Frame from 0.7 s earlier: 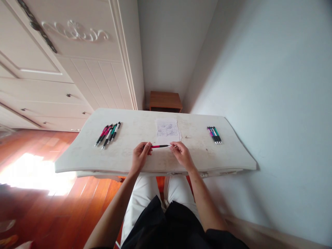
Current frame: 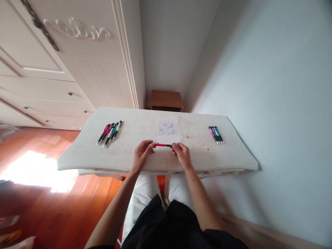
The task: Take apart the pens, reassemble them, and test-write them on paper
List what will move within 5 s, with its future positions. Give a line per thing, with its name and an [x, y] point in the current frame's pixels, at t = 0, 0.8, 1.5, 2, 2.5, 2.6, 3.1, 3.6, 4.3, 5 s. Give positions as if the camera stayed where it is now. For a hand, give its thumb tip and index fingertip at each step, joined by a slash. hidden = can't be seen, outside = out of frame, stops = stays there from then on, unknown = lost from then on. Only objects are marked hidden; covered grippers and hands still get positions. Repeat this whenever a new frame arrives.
pink pen barrel: [160, 145] [162, 147] [162, 148] [164, 150] [165, 152] [166, 152] [164, 150] stops
black pen grip section: [169, 146] [172, 148] [172, 150] stops
left hand: [153, 145]/[152, 142] [156, 149]/[156, 145] [157, 149]/[156, 146] [158, 152]/[159, 148] [158, 153]/[158, 151] [157, 152]/[157, 152] [158, 152]/[157, 143] [158, 151]/[156, 141] [155, 147]/[156, 152] [155, 147]/[155, 156]
right hand: [173, 144]/[172, 150] [172, 150]/[171, 146] [174, 151]/[172, 148] stops

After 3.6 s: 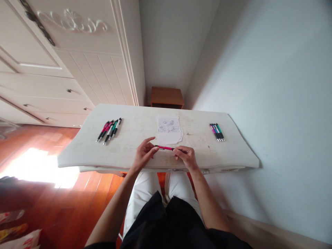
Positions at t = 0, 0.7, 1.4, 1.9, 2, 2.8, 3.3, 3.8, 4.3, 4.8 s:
left hand: [158, 148]/[156, 139] [155, 145]/[156, 150] [155, 144]/[155, 154] [157, 146]/[156, 150] [156, 145]/[155, 152] [156, 146]/[156, 154] [158, 148]/[157, 148] [158, 148]/[157, 141] [158, 148]/[159, 150] [160, 150]/[158, 144]

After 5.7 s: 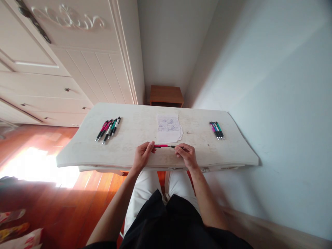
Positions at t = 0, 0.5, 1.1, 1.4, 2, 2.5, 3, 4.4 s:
pink pen barrel: [160, 146] [157, 141] [155, 139] [154, 138] [152, 141] [149, 138] [145, 135] [146, 138]
black pen grip section: [174, 147] [181, 146] [185, 143] stops
thin ink refill: [169, 146] [169, 144] [174, 141] stops
left hand: [153, 143]/[154, 152] [149, 141]/[152, 141] [150, 140]/[151, 138] [149, 141]/[150, 138] [145, 144]/[152, 142] [143, 141]/[149, 138] [141, 140]/[143, 134] [162, 142]/[165, 141]
right hand: [176, 148]/[175, 150] [177, 148]/[176, 145] [183, 145]/[182, 143] stops

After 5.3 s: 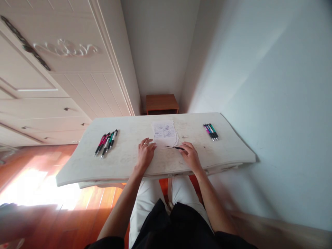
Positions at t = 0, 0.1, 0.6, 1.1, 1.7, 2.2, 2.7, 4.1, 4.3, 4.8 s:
black pen grip section: [179, 148] [180, 148] [180, 148] [180, 148] [181, 147] [185, 145] [187, 142] hidden [187, 141] [187, 141]
thin ink refill: [170, 147] [170, 147] [170, 147] [170, 148] [168, 148] [164, 149] stops
left hand: [154, 146]/[157, 145] [154, 146]/[157, 144] [148, 149]/[150, 145] [161, 151]/[162, 147] [158, 149]/[160, 150] [154, 151]/[156, 151] [154, 151]/[156, 149] [153, 150]/[155, 150] [153, 150]/[155, 151] [148, 150]/[149, 148]
right hand: [181, 149]/[178, 147] [181, 150]/[178, 147] [181, 149]/[178, 146] [182, 149]/[178, 147] [182, 149]/[179, 146] [187, 145]/[184, 142] [188, 146]/[187, 141] [180, 148]/[178, 149] [183, 147]/[180, 149] [184, 149]/[181, 148]

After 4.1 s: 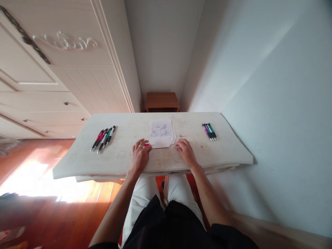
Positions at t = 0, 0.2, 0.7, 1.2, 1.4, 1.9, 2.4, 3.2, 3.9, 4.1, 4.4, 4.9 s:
black pen grip section: hidden [183, 140] [183, 140] [183, 140] [183, 140] [183, 140] [183, 140] [185, 142] [183, 154] [185, 153] [189, 152] [192, 138]
left hand: [149, 148]/[151, 148] [149, 148]/[151, 148] [144, 147]/[145, 145] [131, 150]/[123, 159] [133, 151]/[125, 159] [135, 150]/[127, 161] [134, 151]/[127, 161] [150, 153]/[145, 160] [176, 155]/[177, 154] [179, 156]/[179, 155] [183, 155]/[184, 154] [156, 152]/[156, 150]
right hand: [176, 146]/[174, 148] [179, 146]/[176, 147] [180, 147]/[178, 146] [193, 151]/[196, 159] [191, 152]/[196, 160] [190, 153]/[194, 162] [191, 148]/[191, 149] [190, 144]/[188, 144] [188, 155]/[184, 153] [189, 155]/[185, 153] [192, 153]/[189, 151] [196, 140]/[194, 140]

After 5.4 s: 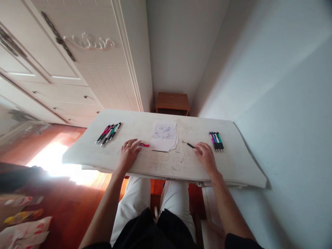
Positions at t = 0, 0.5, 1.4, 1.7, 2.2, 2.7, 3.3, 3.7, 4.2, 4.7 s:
pink pen barrel: [143, 145] [137, 145] [130, 142] [134, 145] [136, 148] [136, 149] [137, 149] [136, 149] [129, 143] [137, 150]
black pen grip section: [191, 145] [188, 146] [181, 151] stops
left hand: [139, 147]/[141, 141] [134, 146]/[137, 146] [126, 145]/[130, 143] [130, 147]/[133, 145] [133, 149]/[135, 148] [133, 150]/[135, 149] [134, 150]/[135, 149] [133, 149]/[135, 149] [126, 146]/[129, 144] [134, 149]/[137, 149]
right hand: [196, 149]/[194, 147] [192, 148]/[190, 146] [153, 146]/[153, 147] [153, 145]/[152, 147] [145, 147]/[145, 149] [143, 149]/[143, 150] [144, 150]/[143, 150] [160, 150]/[159, 148] [177, 152]/[176, 149] [179, 153]/[177, 153]

